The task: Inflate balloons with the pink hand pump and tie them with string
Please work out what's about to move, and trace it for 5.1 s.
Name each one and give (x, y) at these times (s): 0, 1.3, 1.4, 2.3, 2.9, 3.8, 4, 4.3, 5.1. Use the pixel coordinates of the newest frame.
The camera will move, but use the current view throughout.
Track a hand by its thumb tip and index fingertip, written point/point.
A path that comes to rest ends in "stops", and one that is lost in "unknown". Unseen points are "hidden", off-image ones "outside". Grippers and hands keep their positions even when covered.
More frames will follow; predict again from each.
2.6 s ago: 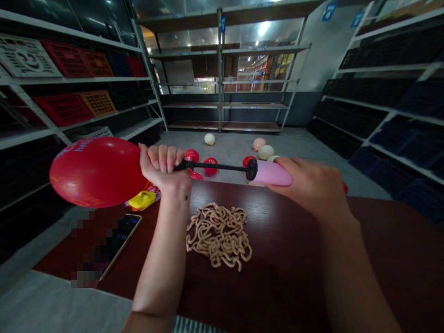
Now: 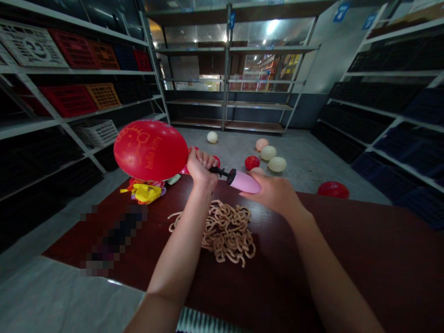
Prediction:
red Hello Kitty balloon: (151, 151) (163, 156) (165, 154) (90, 164) (137, 167) (108, 166) (78, 165) (111, 159) (153, 166)
pink hand pump: (240, 180) (245, 178) (242, 178) (271, 172) (250, 178) (260, 174) (265, 174) (258, 177) (244, 179)
left hand: (194, 145)/(199, 162) (202, 149)/(208, 167) (203, 150)/(207, 166) (155, 136)/(164, 163) (197, 144)/(207, 170) (160, 143)/(164, 162) (151, 138)/(159, 163) (179, 138)/(192, 171) (197, 157)/(196, 166)
right hand: (244, 191)/(249, 178) (249, 190)/(260, 178) (247, 191)/(257, 178) unknown

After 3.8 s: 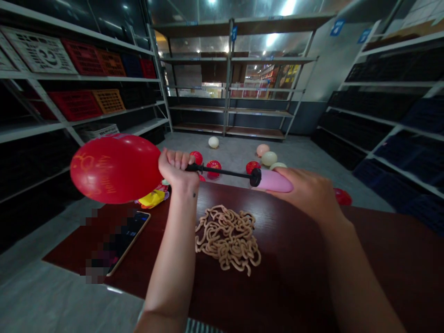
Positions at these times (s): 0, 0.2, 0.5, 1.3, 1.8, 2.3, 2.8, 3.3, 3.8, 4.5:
red Hello Kitty balloon: (117, 168) (91, 167) (124, 161) (159, 169) (92, 163) (122, 150) (172, 167) (130, 168) (149, 159) (131, 167)
pink hand pump: (266, 179) (272, 179) (265, 182) (249, 184) (273, 179) (258, 185) (242, 188) (263, 184) (262, 187) (251, 186)
left hand: (168, 146)/(171, 165) (161, 142)/(168, 167) (188, 143)/(200, 174) (202, 161)/(201, 170) (168, 141)/(176, 166) (197, 142)/(214, 173) (202, 160)/(208, 173) (177, 150)/(183, 166) (205, 143)/(217, 175) (188, 153)/(194, 168)
right hand: (270, 188)/(274, 174) (276, 187)/(279, 173) (269, 189)/(275, 179) (256, 191)/(260, 182) (271, 188)/(275, 171) (251, 195)/(261, 180) (245, 195)/(253, 190) (263, 192)/(270, 184) (257, 195)/(267, 184) (254, 194)/(256, 183)

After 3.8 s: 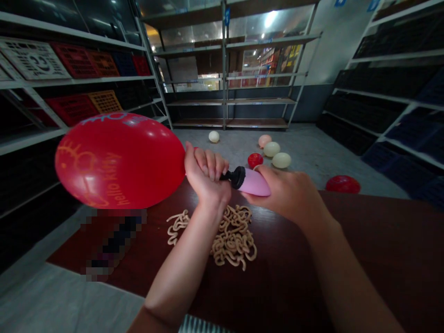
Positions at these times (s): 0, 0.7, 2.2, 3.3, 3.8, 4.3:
red Hello Kitty balloon: (120, 161) (116, 169) (141, 169) (156, 171) (116, 165) (104, 180)
pink hand pump: (250, 181) (244, 180) (247, 180) (240, 181) (255, 177) (272, 172)
left hand: (184, 139)/(199, 172) (176, 151)/(182, 166) (186, 155)/(188, 167) (203, 155)/(205, 169) (171, 145)/(178, 161) (165, 143)/(179, 164)
right hand: (247, 189)/(259, 178) (248, 188)/(250, 177) (254, 186)/(254, 177) (248, 189)/(252, 180) (258, 185)/(268, 173) unknown

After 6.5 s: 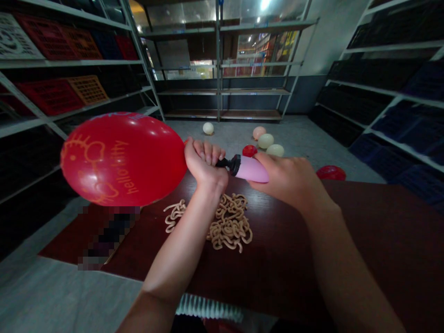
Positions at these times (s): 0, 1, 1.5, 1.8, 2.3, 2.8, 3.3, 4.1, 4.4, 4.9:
red Hello Kitty balloon: (123, 159) (70, 168) (118, 152) (144, 146) (80, 160) (69, 166) (112, 157) (60, 160) (119, 135) (104, 143)
pink hand pump: (246, 167) (274, 162) (248, 168) (240, 169) (256, 163) (248, 167) (236, 166) (257, 165) (247, 169) (243, 165)
left hand: (191, 134)/(199, 158) (154, 126)/(166, 153) (190, 135)/(204, 159) (195, 141)/(198, 156) (156, 131)/(163, 151) (169, 127)/(184, 157) (181, 135)/(186, 154) (153, 123)/(168, 153) (196, 130)/(204, 160) (173, 130)/(181, 152)
right hand: (252, 176)/(255, 161) (272, 171)/(273, 159) (249, 178)/(257, 167) (245, 179)/(250, 165) (256, 173)/(261, 162) (248, 176)/(256, 167) (241, 177)/(249, 166) (256, 175)/(263, 164) (247, 177)/(255, 167) (246, 176)/(254, 162)

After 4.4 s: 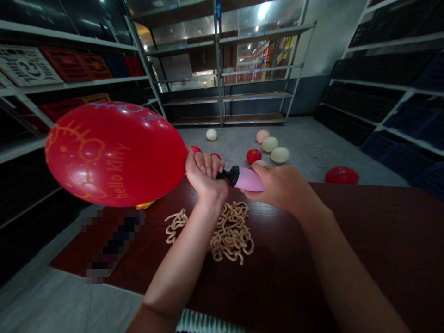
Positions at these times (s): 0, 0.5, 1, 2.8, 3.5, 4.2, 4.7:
red Hello Kitty balloon: (117, 154) (106, 160) (58, 171) (59, 179) (106, 172) (56, 176) (108, 154)
pink hand pump: (243, 179) (240, 174) (252, 171) (259, 173) (239, 178) (251, 175) (250, 181)
left hand: (190, 144)/(200, 172) (171, 143)/(179, 164) (132, 139)/(144, 165) (151, 140)/(166, 167) (186, 143)/(194, 167) (139, 141)/(146, 165) (191, 143)/(204, 173)
right hand: (245, 186)/(253, 176) (244, 185)/(252, 171) (256, 179)/(262, 162) (259, 181)/(264, 167) (238, 191)/(248, 177) (252, 186)/(261, 175) (247, 193)/(256, 180)

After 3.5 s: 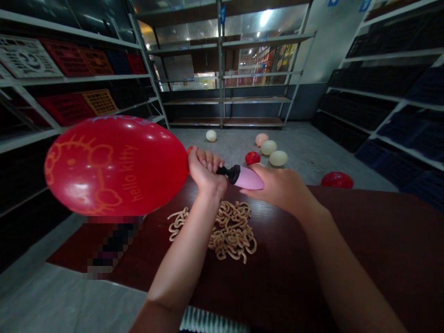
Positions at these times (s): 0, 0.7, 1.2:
red Hello Kitty balloon: (117, 166) (69, 168) (123, 148)
pink hand pump: (244, 178) (257, 175) (256, 180)
left hand: (194, 141)/(201, 165) (148, 137)/(155, 161) (201, 141)/(212, 171)
right hand: (242, 190)/(251, 177) (256, 186)/(264, 175) (251, 192)/(260, 180)

